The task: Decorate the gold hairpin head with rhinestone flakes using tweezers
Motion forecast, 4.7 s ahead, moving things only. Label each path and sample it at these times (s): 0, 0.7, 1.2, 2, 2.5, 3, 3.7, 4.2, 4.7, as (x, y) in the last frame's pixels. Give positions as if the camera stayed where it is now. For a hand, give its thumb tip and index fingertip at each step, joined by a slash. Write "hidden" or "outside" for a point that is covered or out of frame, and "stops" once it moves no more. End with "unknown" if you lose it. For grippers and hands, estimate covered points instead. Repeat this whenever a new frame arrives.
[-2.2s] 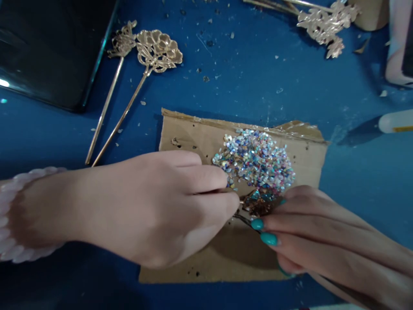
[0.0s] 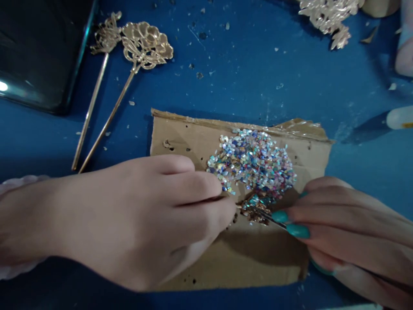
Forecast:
metal tweezers: (323, 248) (321, 247) (321, 248) (325, 251) (321, 251) (324, 252) (325, 255) (325, 258) (357, 218)
left hand: (202, 216)/(229, 222) (205, 221)/(229, 223) (205, 222)/(227, 224) (205, 225)/(228, 222) (201, 224)/(221, 223) (200, 222)/(222, 224) (196, 223)/(232, 222) (198, 221)/(230, 217) (212, 219)/(217, 217)
right hand: (316, 264)/(280, 232) (324, 247)/(282, 233) (318, 250)/(281, 236) (326, 251)/(287, 238) (314, 260)/(281, 241) (317, 253)/(284, 240) unknown

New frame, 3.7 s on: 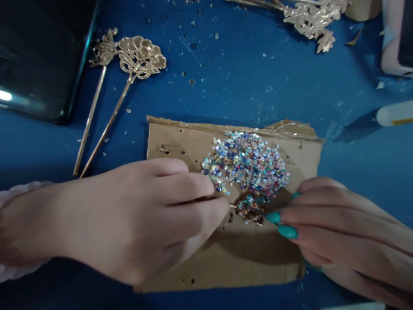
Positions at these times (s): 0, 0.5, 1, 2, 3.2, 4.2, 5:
metal tweezers: (316, 251) (317, 253) (343, 213) (315, 152) (305, 145) (308, 145) (313, 139)
gold hairpin with rhinestones: (248, 209) (250, 209) (251, 210) (244, 211) (243, 210) (242, 213) (240, 220)
left hand: (192, 222)/(227, 221) (193, 221)/(226, 217) (207, 218)/(213, 217) (202, 216)/(216, 206) (202, 211)/(217, 204) (203, 213)/(216, 208) (198, 218)/(211, 215)

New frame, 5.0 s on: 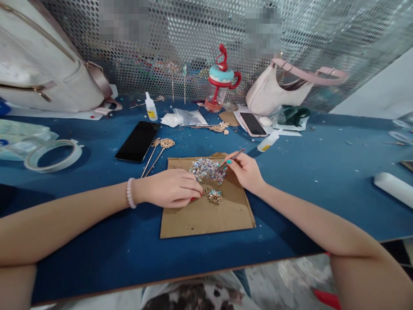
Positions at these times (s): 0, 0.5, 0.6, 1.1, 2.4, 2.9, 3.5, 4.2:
metal tweezers: (230, 158) (231, 156) (232, 156) (234, 160) (239, 171) (241, 174) (245, 173) (246, 181)
left hand: (193, 196)/(199, 199) (193, 195)/(200, 197) (193, 195)/(200, 196) (193, 195)/(200, 197) (194, 188)/(200, 196) (193, 192)/(200, 196) (193, 194)/(194, 204) (189, 198)/(192, 210)
right hand: (224, 160)/(222, 158) (224, 156)/(222, 155) (224, 156)/(223, 155) (228, 160)/(225, 164) (231, 174)/(228, 177) (232, 176)/(229, 181) (233, 176)/(230, 179) (233, 183)/(232, 186)

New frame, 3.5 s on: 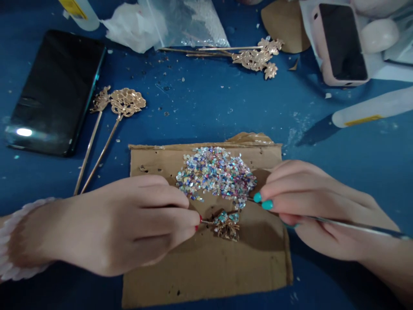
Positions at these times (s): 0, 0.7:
metal tweezers: (319, 220) (317, 246)
right hand: (275, 209)/(266, 216) (270, 224)/(267, 231)

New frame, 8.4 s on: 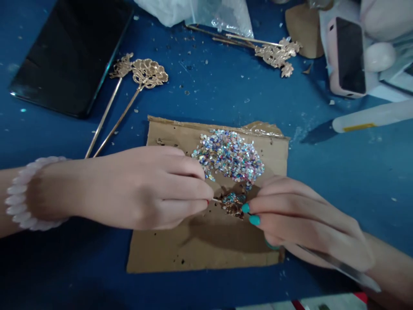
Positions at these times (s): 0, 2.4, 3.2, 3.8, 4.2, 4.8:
metal tweezers: (307, 250) hidden hidden hidden (285, 148) (278, 114)
gold hairpin with rhinestones: (231, 203) (227, 172) (228, 174) (223, 173) stops
left hand: (200, 200)/(203, 206) (193, 197)/(201, 187) stops

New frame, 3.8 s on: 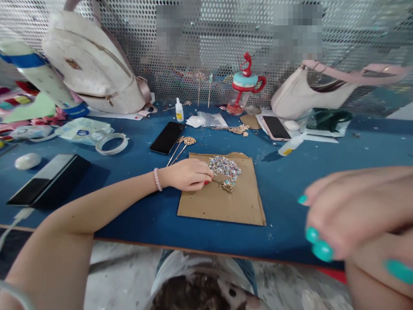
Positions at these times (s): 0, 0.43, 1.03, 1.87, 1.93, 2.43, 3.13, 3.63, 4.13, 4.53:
metal tweezers: hidden (246, 160) (249, 152) (246, 150) (246, 150) (244, 152) (244, 152) (245, 153) (245, 158) (247, 165)
left hand: (208, 188)/(211, 182) (207, 186)/(211, 181) (208, 186)/(212, 182) (208, 186)/(212, 182) (208, 187)/(212, 182) (208, 187)/(212, 182) (204, 160)/(204, 153) (206, 163)/(206, 156) (206, 183)/(210, 177) (206, 183)/(212, 177)

